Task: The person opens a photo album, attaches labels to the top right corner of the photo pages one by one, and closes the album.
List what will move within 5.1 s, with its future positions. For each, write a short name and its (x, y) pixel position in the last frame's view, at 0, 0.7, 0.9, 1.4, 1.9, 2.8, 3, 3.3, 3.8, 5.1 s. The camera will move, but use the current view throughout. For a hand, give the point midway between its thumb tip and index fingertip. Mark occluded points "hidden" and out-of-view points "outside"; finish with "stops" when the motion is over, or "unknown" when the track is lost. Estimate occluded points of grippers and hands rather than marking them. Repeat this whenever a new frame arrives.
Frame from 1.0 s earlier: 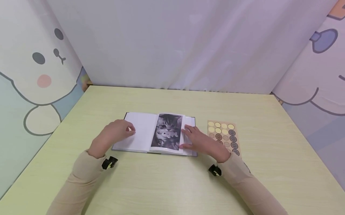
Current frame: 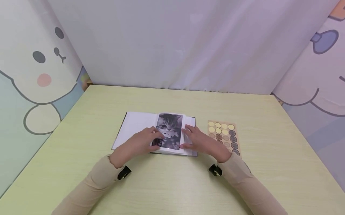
right hand: (182, 139) (191, 135) (201, 132) (228, 134) (233, 134) (233, 135) (233, 135) (233, 134) (233, 134) (236, 134)

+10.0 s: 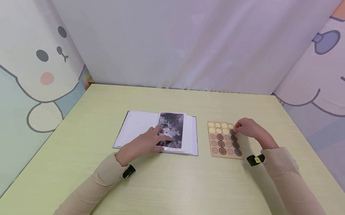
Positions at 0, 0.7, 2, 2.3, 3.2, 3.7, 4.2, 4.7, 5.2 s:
dark round sticker: (233, 131) (231, 129) (181, 116) stops
right hand: (237, 131) (234, 128) (183, 114) (183, 115) (182, 115) (182, 115) (183, 115) (188, 115) (184, 134)

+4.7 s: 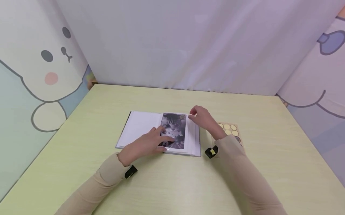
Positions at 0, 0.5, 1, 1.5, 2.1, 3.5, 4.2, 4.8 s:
left hand: (170, 147) (170, 147) (166, 143) (142, 128) (134, 121) (132, 110) (129, 107) (129, 111)
right hand: (190, 116) (187, 134) (185, 141) (185, 141) (185, 141) (185, 147) stops

